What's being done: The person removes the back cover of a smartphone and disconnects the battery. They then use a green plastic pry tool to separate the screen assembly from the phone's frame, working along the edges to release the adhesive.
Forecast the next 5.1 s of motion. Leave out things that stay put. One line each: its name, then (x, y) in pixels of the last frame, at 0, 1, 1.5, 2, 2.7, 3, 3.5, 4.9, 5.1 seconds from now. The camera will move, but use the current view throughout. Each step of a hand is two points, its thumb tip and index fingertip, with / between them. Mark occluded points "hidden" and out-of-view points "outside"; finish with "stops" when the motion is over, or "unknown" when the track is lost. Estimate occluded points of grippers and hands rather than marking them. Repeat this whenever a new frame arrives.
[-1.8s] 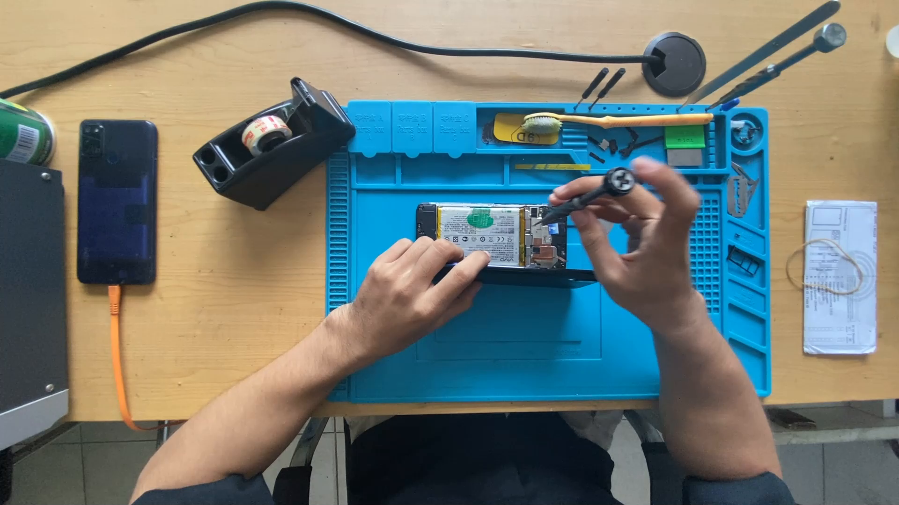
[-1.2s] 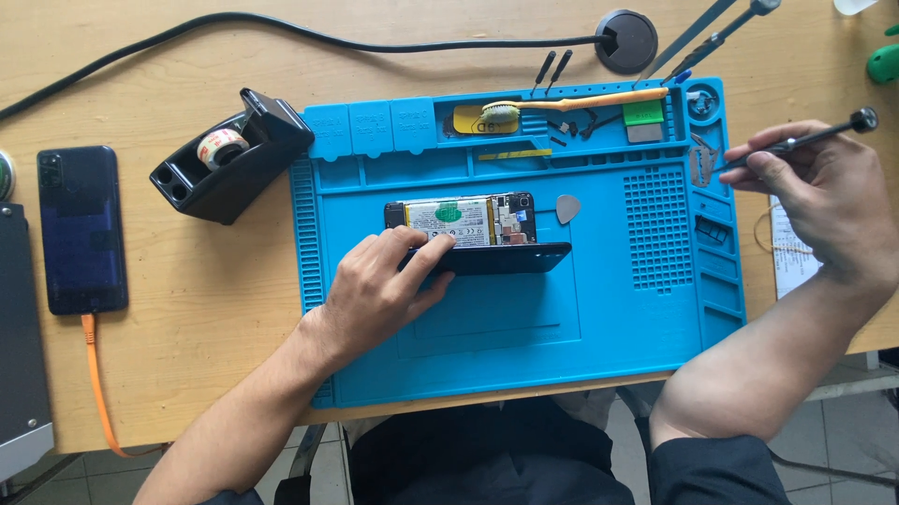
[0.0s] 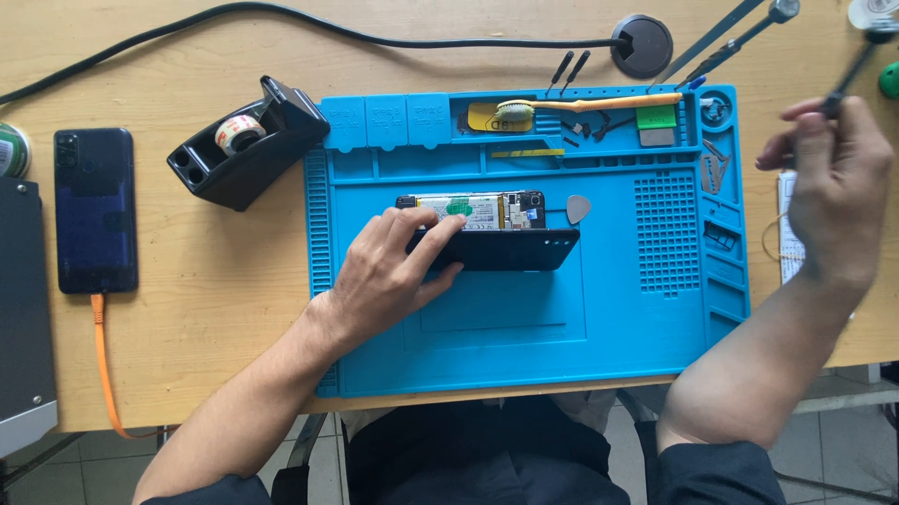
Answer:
black phone back cover: (492, 251) (499, 275) (499, 272) (501, 275) (493, 266) (495, 268) (498, 285) (314, 258) (273, 273)
black precision screwdriver: (837, 95) hidden hidden hidden (572, 184) stops
small thin metal bracket: hidden hidden hidden (498, 224) (718, 197) (719, 212) stops
left hand: (461, 259)/(458, 219) (460, 280)/(467, 266) (459, 276)/(466, 264) (462, 281)/(469, 267) (462, 279)/(462, 259) (464, 276)/(467, 258) (466, 296)/(469, 290) (294, 321)/(302, 294) (311, 321)/(296, 288)
right hand: (806, 109)/(788, 117) (525, 223)/(489, 224) (516, 217)/(494, 229) (516, 213)/(504, 218) (728, 202)/(729, 197) (751, 178)/(750, 165) (522, 225)/(506, 220) (564, 180)/(560, 165) (559, 186)/(552, 175)

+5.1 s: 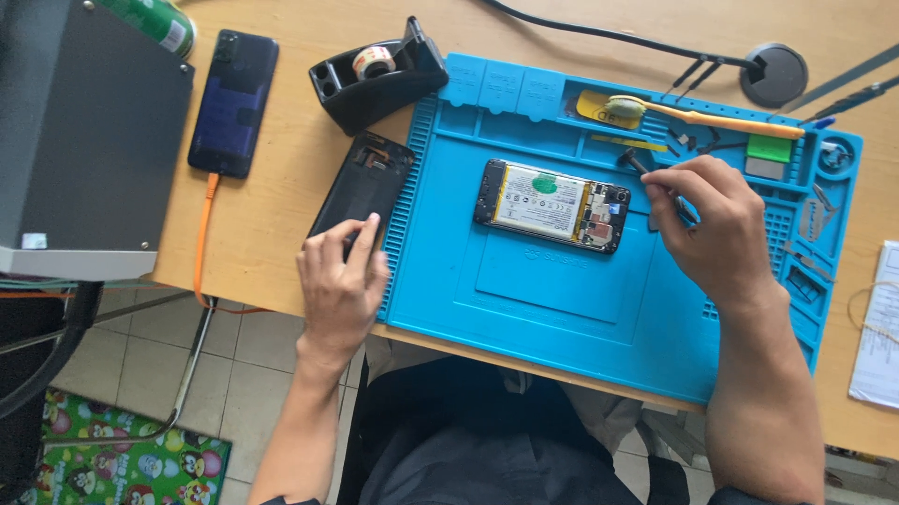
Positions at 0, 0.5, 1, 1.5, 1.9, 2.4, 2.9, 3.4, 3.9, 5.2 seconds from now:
opened smartphone body with battery: (551, 206) (551, 206) (558, 211) (551, 188) (589, 201) (568, 225) (574, 228) (573, 229) (568, 231) (621, 210)
green battery pull tab: (545, 184) (545, 184) (542, 193) (515, 175) (526, 203) (538, 234) (545, 233) (545, 233) (541, 235) (577, 213)
left hand: (380, 251)/(377, 217) (409, 257)/(383, 201) (525, 251)/(543, 179) (549, 185)/(536, 180) (584, 211)/(589, 194) (579, 231)/(587, 186) (580, 235)/(583, 195) (579, 235)/(587, 199) (583, 238)/(578, 191) (575, 230)/(575, 212)
right hand: (649, 190)/(646, 178) (647, 189)/(649, 179) (666, 173)/(662, 161) (816, 158)/(818, 116) (612, 217)/(596, 174) (588, 228)/(581, 181) (573, 242)/(584, 174) (569, 252)/(585, 179) (561, 256)/(585, 182) (652, 232)/(640, 165)

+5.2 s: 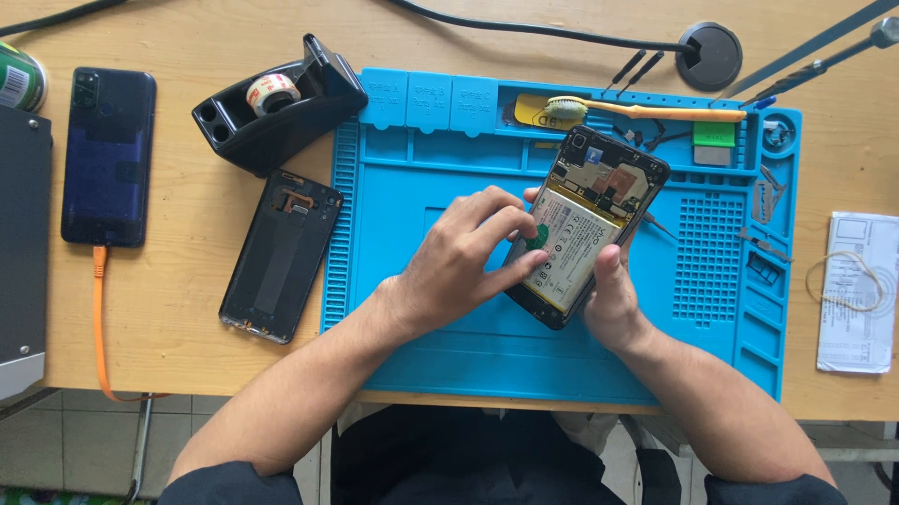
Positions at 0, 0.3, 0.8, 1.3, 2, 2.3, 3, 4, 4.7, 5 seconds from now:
opened smartphone body with battery: (583, 227) (579, 227) (572, 242) (562, 247) (587, 236) (582, 237) (567, 244) (560, 250) (560, 260) (560, 264)
green battery pull tab: (537, 237) (533, 231) (533, 255) (527, 262) (546, 248) (538, 246) (540, 270) (536, 279) stops
left hand: (538, 254)/(535, 237) (538, 243)/(542, 214) (527, 236)/(538, 208) (520, 233)/(540, 210) (530, 265)/(530, 241) (536, 258)/(525, 249) (542, 282)/(553, 257) (545, 288)/(566, 267) (554, 303)/(571, 287) (552, 305)/(560, 295)
right hand: (620, 250)/(595, 175) (624, 243)/(592, 181) (618, 246)/(577, 187) (608, 259)/(558, 190) (647, 237)/(550, 184) (622, 247)/(532, 202) (653, 209)/(566, 168) (665, 225)/(569, 164) (676, 232)/(558, 173) (676, 236)/(553, 179)

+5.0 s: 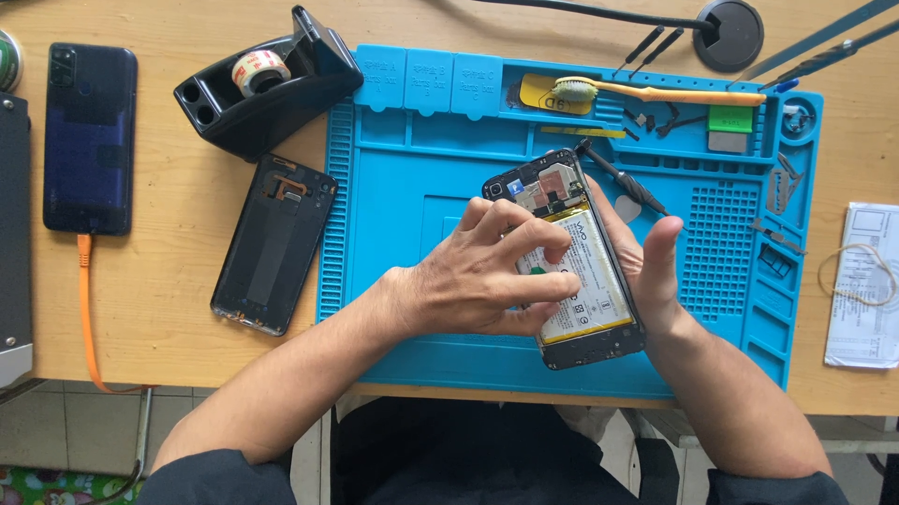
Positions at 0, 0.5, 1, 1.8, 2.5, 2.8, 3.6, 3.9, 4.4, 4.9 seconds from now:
opened smartphone body with battery: (565, 258) (565, 260) (581, 268) (565, 295) (550, 234) (548, 237) stops
green battery pull tab: (538, 271) (545, 282) (552, 294) (547, 311) hidden hidden hidden hidden hidden hidden
left hand: (556, 301)/(564, 291) (559, 303)/(572, 286) (550, 322)/(584, 241) (536, 312)/(554, 225) (534, 254)/(545, 244) (549, 248)/(555, 245) (547, 256)/(575, 249) (540, 248)/(540, 251) (542, 257)/(561, 256) (545, 243)/(558, 242)
right hand: (690, 233)/(558, 167) (690, 237)/(554, 173) (676, 208)/(543, 176) (617, 245)/(536, 207) (566, 232)/(550, 154) (559, 233)/(537, 159) (590, 204)/(540, 167) (587, 201)/(540, 162) (594, 199)/(539, 163) (602, 198)/(541, 165)

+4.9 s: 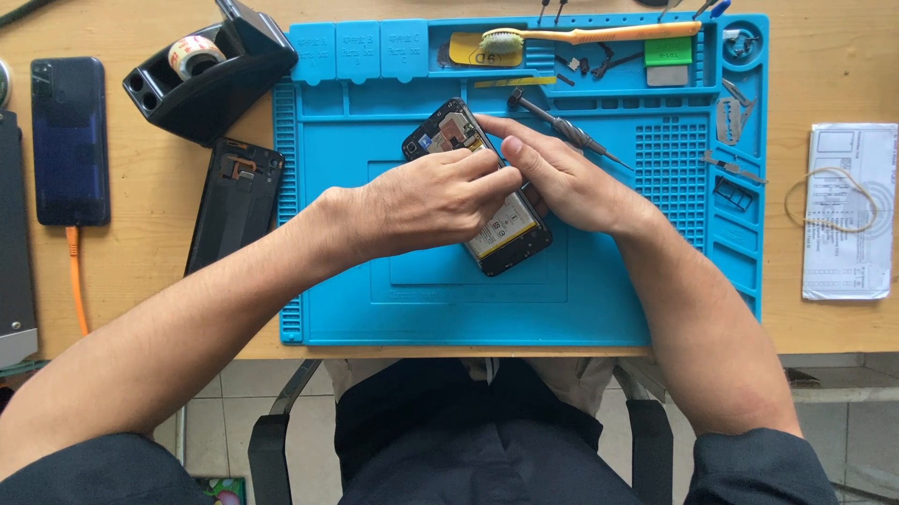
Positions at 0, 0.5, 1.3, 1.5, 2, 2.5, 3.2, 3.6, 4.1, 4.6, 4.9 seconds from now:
opened smartphone body with battery: (478, 188) (474, 186) (491, 162) (486, 131) (491, 142) (497, 156) (496, 169) (496, 171) (504, 149) (518, 189) (558, 151)
green battery pull tab: hidden hidden hidden (448, 170) (443, 158) (451, 169) hidden hidden hidden (471, 183) (458, 185)
left hand: (485, 192)/(496, 190) (468, 223)/(472, 207) (449, 210)/(446, 213) (437, 192)/(429, 179) (449, 172)/(425, 128) (444, 167)/(434, 118) (466, 206)/(467, 192) (460, 207)/(469, 194) (461, 191)/(452, 177) (456, 184)/(451, 179) (440, 199)/(428, 190)
right hand: (516, 132)/(468, 114) (504, 141)/(469, 109) (516, 150)/(494, 79) (500, 150)/(495, 70) (487, 190)/(519, 97) (506, 179)/(511, 123) (513, 144)/(519, 122) (509, 148)/(517, 124) (515, 149)/(531, 119) (530, 197)/(524, 111) (585, 136)/(576, 81)

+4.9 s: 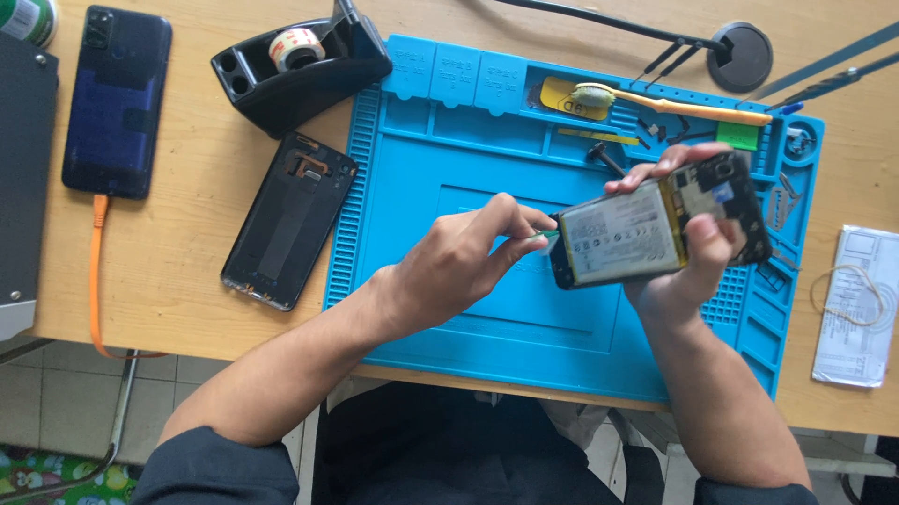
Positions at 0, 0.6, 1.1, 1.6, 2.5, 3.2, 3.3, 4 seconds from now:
opened smartphone body with battery: (657, 224) (650, 225) (627, 249) (506, 290) (522, 293) stops
green battery pull tab: (545, 234) (508, 189) (454, 181) stops
gray triangular pry pick: hidden hidden hidden (643, 219) (643, 219) (634, 226) (632, 225) (617, 220)
left hand: (539, 251)/(527, 240) (516, 203)/(532, 181) (541, 272)/(529, 198) (471, 331)/(494, 240) (485, 332)/(507, 260) (487, 332)/(508, 265) stops
right hand: (700, 221)/(690, 165) (758, 196)/(688, 131) (761, 216)/(661, 140) (769, 228)/(738, 159) (671, 241)/(657, 227) (636, 233)/(636, 209) (632, 232)/(637, 207) (626, 231)/(629, 221)

